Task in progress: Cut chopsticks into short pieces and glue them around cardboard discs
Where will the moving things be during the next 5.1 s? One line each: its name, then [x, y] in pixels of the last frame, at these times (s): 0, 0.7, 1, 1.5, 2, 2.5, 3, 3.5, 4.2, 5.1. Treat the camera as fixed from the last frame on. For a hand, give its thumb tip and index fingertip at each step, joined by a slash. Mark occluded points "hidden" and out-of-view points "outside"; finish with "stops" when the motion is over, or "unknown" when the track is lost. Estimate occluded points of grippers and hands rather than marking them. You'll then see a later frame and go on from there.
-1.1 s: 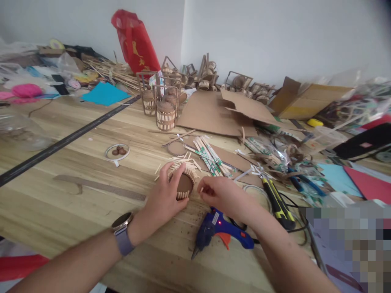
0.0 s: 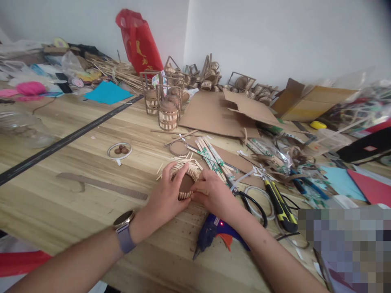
blue hot glue gun: [219, 227] [219, 227] [219, 227] [219, 224] [218, 223] [247, 203] [226, 205] [222, 205] stops
right hand: [192, 194]/[189, 194] [193, 193]/[189, 194] [198, 190]/[195, 186] [231, 235]/[228, 231] [231, 232]/[229, 232] [237, 217]/[239, 221] [218, 212]/[218, 208] [215, 211]/[213, 207] [214, 211]/[212, 205] [213, 210]/[211, 204]

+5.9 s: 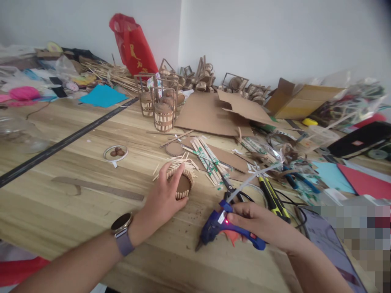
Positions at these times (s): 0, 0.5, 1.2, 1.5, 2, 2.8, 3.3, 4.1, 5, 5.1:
short chopstick piece: hidden hidden hidden [202, 171] [195, 193] [190, 194] [191, 194] hidden hidden hidden
right hand: [225, 214]/[233, 235] [216, 182]/[212, 184] [213, 176]/[206, 174] [209, 178]/[205, 176] [200, 191]/[194, 194] [192, 188]/[191, 190] [191, 189]/[190, 190] [190, 189]/[189, 190] [232, 235]/[231, 228] [238, 241]/[231, 231]

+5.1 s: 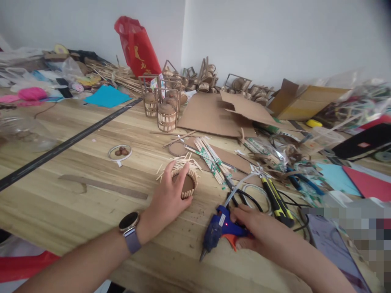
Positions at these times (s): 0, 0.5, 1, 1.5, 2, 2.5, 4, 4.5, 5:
blue hot glue gun: [224, 224] [222, 222] [225, 217] [240, 197] [225, 202] [221, 202] [219, 202] [233, 198] [220, 215]
right hand: [241, 242]/[234, 231] [236, 231]/[231, 231] [235, 224]/[237, 227] [233, 210]/[235, 214] [217, 207]/[211, 199] [214, 207]/[208, 198] [214, 207]/[207, 199] [223, 204]/[224, 214] [224, 194]/[227, 203]

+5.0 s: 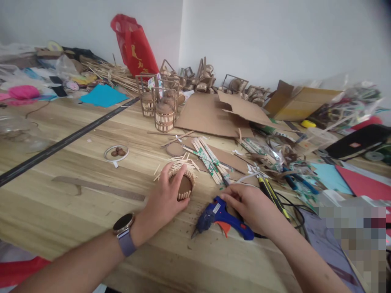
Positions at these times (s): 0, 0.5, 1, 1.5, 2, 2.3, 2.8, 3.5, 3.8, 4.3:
blue hot glue gun: [219, 214] [219, 214] [219, 214] [219, 214] [219, 214] [219, 214] [219, 214] [219, 214] [219, 213] [227, 208]
short chopstick piece: hidden hidden [203, 179] [192, 194] [190, 194] hidden hidden hidden hidden hidden
right hand: [222, 194]/[225, 204] [194, 163]/[193, 163] [205, 178]/[200, 180] [195, 189]/[192, 193] [191, 189]/[190, 192] [190, 188]/[191, 188] [190, 186]/[191, 189] [212, 194]/[214, 197] [228, 226]/[229, 219] [230, 220]/[230, 219]

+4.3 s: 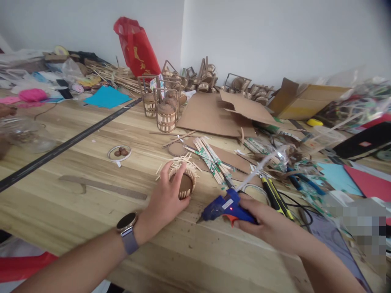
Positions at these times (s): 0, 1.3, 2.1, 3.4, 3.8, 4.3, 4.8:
blue hot glue gun: [229, 208] [219, 202] [218, 203] [229, 213] [218, 216] stops
right hand: [232, 220]/[232, 219] [212, 210]/[208, 202] [212, 210]/[210, 205] [226, 220]/[229, 228] [218, 190]/[219, 196] [202, 166]/[196, 163] [209, 179]/[207, 180]

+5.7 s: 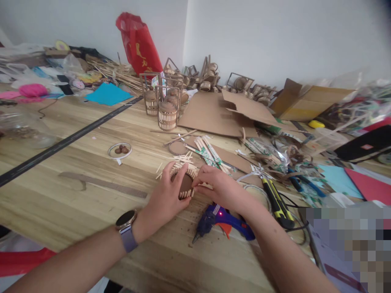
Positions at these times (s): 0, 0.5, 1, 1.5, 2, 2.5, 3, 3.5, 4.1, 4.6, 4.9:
blue hot glue gun: [219, 216] [219, 216] [219, 216] [219, 216] [219, 216] [219, 216] [221, 212] [234, 193] [224, 201] [221, 200] [219, 200]
right hand: [196, 187]/[193, 190] [195, 189]/[190, 191] [193, 186]/[193, 189] [194, 186]/[193, 191] [194, 186]/[192, 190] [221, 208]/[229, 211] [237, 223]/[231, 219] [226, 204]/[230, 205] [216, 208]/[212, 203] [212, 207]/[210, 203] [212, 206]/[209, 202]

